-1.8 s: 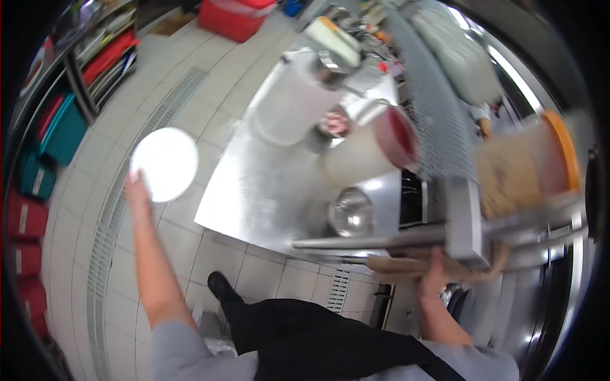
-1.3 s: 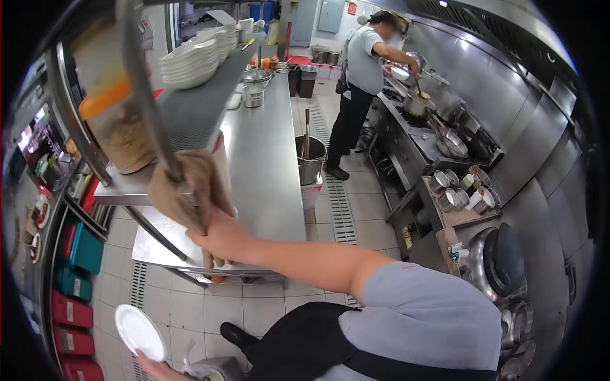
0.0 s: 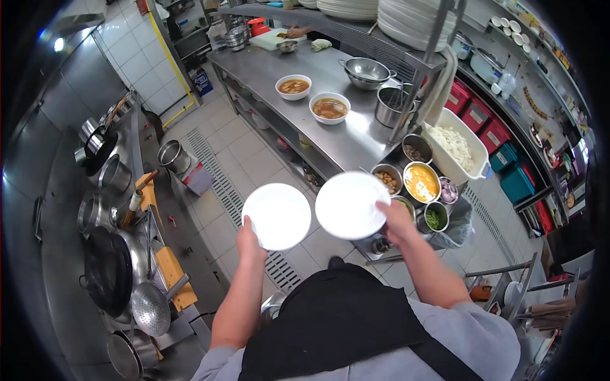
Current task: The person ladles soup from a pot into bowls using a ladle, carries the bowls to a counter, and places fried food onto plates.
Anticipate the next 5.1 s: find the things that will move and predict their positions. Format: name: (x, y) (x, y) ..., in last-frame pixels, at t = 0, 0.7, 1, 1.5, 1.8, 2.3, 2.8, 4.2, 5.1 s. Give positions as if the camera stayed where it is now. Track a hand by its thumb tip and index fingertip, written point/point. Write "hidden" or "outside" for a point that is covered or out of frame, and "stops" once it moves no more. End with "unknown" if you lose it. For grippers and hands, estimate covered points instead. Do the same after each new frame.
round white plate: (276, 216) (283, 91) (293, 90) stops
round white plate: (353, 205) (336, 118) (340, 124) (326, 101) stops
square white dish of fried food: hidden hidden hidden hidden hidden (236, 79) hidden (283, 70) (288, 71)
square white dish of fried food: hidden hidden hidden hidden hidden (247, 88) hidden (321, 91) (326, 99)
left hand: (247, 214)/(257, 215) (268, 83)/(267, 89) (279, 79)/(274, 88) (277, 81)/(275, 89) (237, 91)/(235, 98) (234, 106)/(235, 110) (241, 91)/(242, 93) (284, 74)/(283, 77) (305, 72)/(303, 83)
right hand: (376, 202)/(371, 200) (346, 113)/(345, 124) (353, 118)/(357, 129) (268, 78)/(275, 78) (249, 93)/(246, 99) (252, 107)/(251, 113) (262, 106)/(262, 108) (322, 114)/(322, 115) (290, 86)/(297, 98)

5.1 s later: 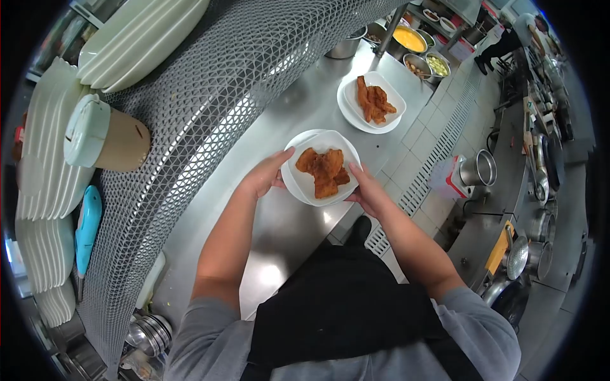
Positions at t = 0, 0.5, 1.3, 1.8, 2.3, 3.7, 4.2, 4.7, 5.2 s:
round white plate: (321, 167) (321, 207) (281, 344) (229, 299) hidden hidden hidden hidden (276, 274)
round white plate: (369, 104) (369, 104) (369, 104) hidden hidden (389, 79) (406, 94) (423, 218) (314, 250)
square white dish of fried food: (322, 170) (328, 217) (280, 350) (225, 300) hidden hidden hidden hidden hidden
square white dish of fried food: (375, 100) (375, 100) hidden hidden hidden (388, 78) (404, 93) (425, 222) (312, 254)
left hand: (290, 147)/(297, 157) (289, 197)/(300, 200) (270, 353)/(273, 341) (211, 302)/(220, 295) (206, 284)/(214, 281) (367, 64)/(368, 69) (397, 82)/(387, 82) (409, 221)/(403, 205) (304, 259)/(305, 247)
right hand: (352, 162)/(344, 159) (356, 198)/(349, 187) (282, 324)/(284, 314) (229, 283)/(233, 279) (217, 274)/(221, 277) (425, 68)/(402, 67) (437, 88)/(424, 83) (455, 220)/(445, 208) (339, 249)/(337, 238)

